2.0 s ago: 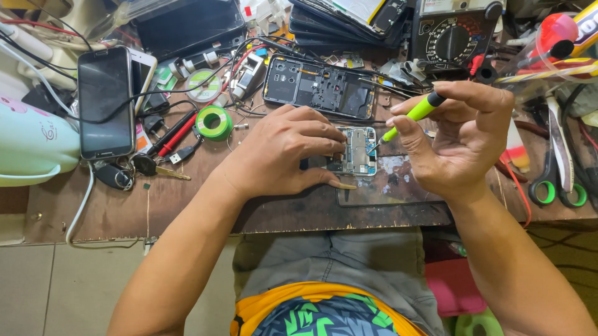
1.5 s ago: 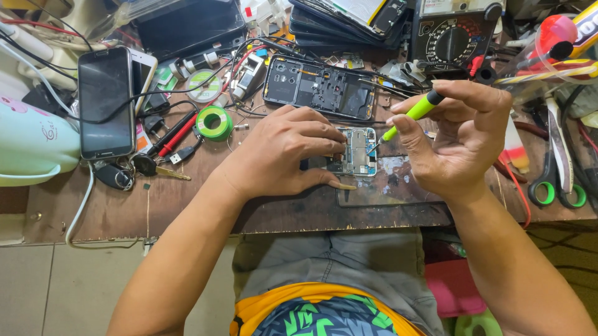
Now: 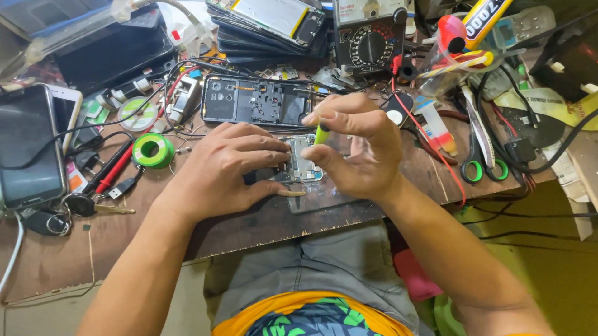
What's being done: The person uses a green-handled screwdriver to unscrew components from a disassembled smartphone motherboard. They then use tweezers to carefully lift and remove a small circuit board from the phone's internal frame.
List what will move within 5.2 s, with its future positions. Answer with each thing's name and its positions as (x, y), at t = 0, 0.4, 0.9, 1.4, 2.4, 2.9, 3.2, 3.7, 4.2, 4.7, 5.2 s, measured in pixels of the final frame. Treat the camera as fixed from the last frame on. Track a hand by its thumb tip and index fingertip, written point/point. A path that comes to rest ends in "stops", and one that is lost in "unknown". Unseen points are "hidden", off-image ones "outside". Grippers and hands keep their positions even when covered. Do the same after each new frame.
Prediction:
green-handled screwdriver: (321, 136) (318, 140) (315, 133) (316, 137) (321, 130) (317, 132) (319, 129) (321, 128) (317, 133) (322, 123) (323, 126)
right hand: (307, 155)/(330, 123) (299, 160)/(326, 123) (318, 133)/(324, 111) (308, 150)/(326, 120) (318, 137)/(331, 114) (317, 145)/(323, 113) (322, 135)/(323, 106) (324, 130)/(324, 104) (313, 152)/(319, 108) (323, 130)/(324, 92) (310, 137)/(322, 101)

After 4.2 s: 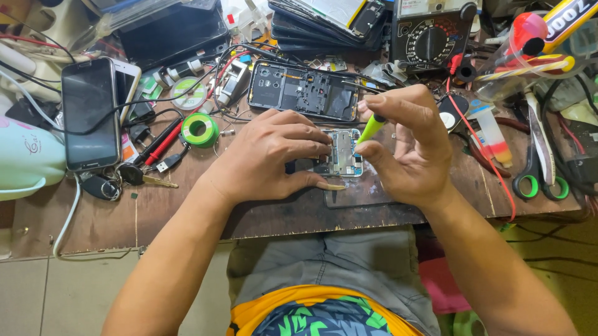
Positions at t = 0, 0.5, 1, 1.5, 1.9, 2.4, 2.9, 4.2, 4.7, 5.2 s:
green-handled screwdriver: (371, 129) (375, 119) (375, 122) (411, 96) (381, 102) (373, 105) (371, 107) (384, 104) (427, 122) (404, 139)
left hand: (330, 183)/(331, 155) (332, 182)/(331, 157) (332, 184)/(330, 158) (317, 156)/(315, 139) (300, 121)/(301, 112) (314, 129)/(311, 118) (316, 125)/(313, 118) (315, 126)/(313, 126) (319, 134)/(318, 130) (330, 192)/(326, 154)
right hand: (363, 148)/(377, 103) (374, 127)/(382, 87) (358, 133)/(379, 96) (396, 92)/(453, 67) (370, 99)/(415, 85) (360, 104)/(403, 88) (358, 105)/(402, 88) (369, 101)/(416, 87) (412, 121)/(473, 103) (385, 143)/(442, 120)

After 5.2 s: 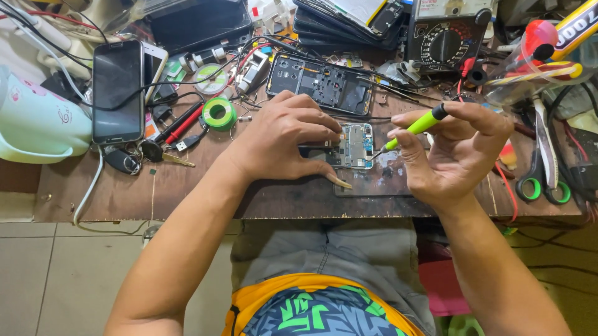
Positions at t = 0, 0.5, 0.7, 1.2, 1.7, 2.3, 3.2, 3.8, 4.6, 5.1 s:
green-handled screwdriver: (415, 129) (412, 128) (410, 129) (398, 147) (399, 144) (385, 146) stops
right hand: (397, 133)/(453, 110) (395, 132)/(449, 111) (393, 134)/(447, 116) (400, 153)/(438, 142) (402, 157)/(440, 134) (387, 165)/(422, 133) (408, 133)/(413, 125) (412, 137)/(400, 117) (386, 162)/(391, 127) (406, 134)/(398, 114)

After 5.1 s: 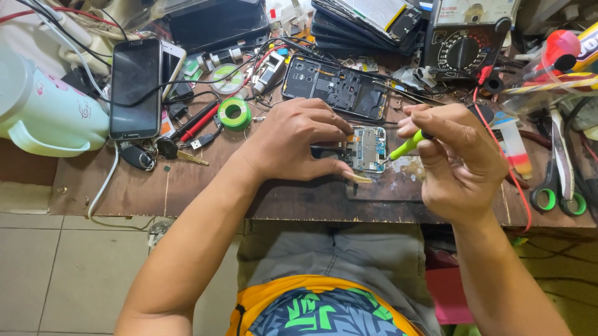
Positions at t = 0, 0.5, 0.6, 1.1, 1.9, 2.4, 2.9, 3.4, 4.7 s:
green-handled screwdriver: (406, 147) (407, 145) (407, 141) (410, 138) (408, 144) (407, 139) (449, 118) (441, 74) (401, 98)
left hand: (355, 173)/(346, 145) (355, 175)/(345, 146) (355, 176)/(345, 147) (357, 175)/(349, 146) (357, 173)/(350, 144) (356, 172)/(351, 144) (355, 169)/(346, 145) (350, 163)/(345, 146) (343, 121)/(336, 122)
right hand: (427, 140)/(419, 121) (408, 150)/(420, 123) (416, 138)/(423, 110) (411, 151)/(418, 114) (395, 157)/(417, 121) (410, 141)/(418, 109) (439, 121)/(487, 76) (433, 66)/(476, 30) (391, 97)/(426, 80)

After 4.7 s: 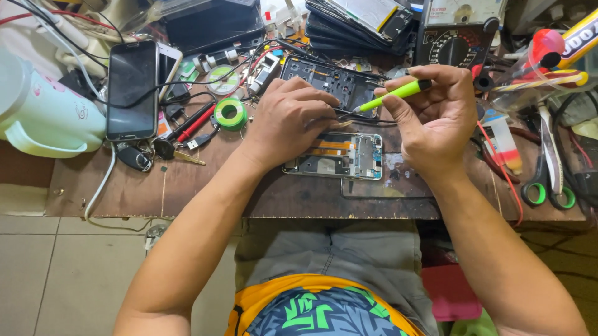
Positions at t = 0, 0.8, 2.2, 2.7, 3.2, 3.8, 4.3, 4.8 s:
green-handled screwdriver: (393, 95) (415, 90) (397, 116) (382, 128) (381, 119) (373, 115) (369, 122) (380, 120)
left hand: (338, 119)/(331, 121) (330, 114)/(328, 117) (345, 149)/(337, 147) stops
right hand: (384, 94)/(417, 77) (410, 83)/(451, 66) (390, 119)/(430, 94) (370, 147)/(409, 115) (374, 137)/(396, 111) (370, 125)/(369, 97) (372, 110)/(358, 101) (381, 134)/(373, 107)

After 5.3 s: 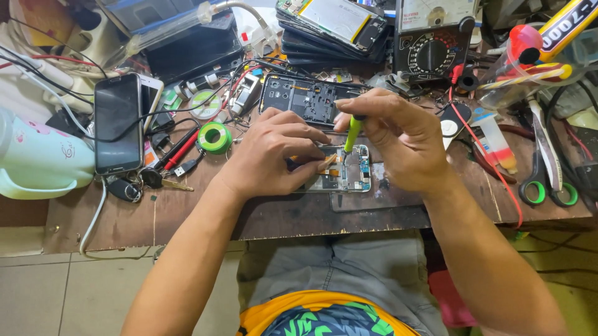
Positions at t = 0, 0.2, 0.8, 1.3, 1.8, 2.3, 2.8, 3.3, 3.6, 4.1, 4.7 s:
green-handled screwdriver: (352, 133) (354, 138) (354, 127) (350, 128) (349, 128) (364, 112) (370, 99) (358, 108) (368, 101) (375, 98) (378, 97)
left hand: (330, 162)/(322, 162) (331, 162)/(321, 162) (331, 164)/(321, 163) (331, 164)/(320, 162) (330, 164)/(320, 163) (329, 162)/(322, 162) (323, 139)/(318, 127) (323, 136)/(314, 137) stops
right hand: (363, 119)/(343, 108) (354, 139)/(346, 121) (354, 142)/(345, 106) (352, 127)/(342, 101) (336, 154)/(340, 104) (355, 117)/(369, 71) (359, 98)/(389, 67) (345, 111)/(375, 81) (356, 102)/(386, 75) (363, 94)/(399, 68) (366, 92)/(404, 67)

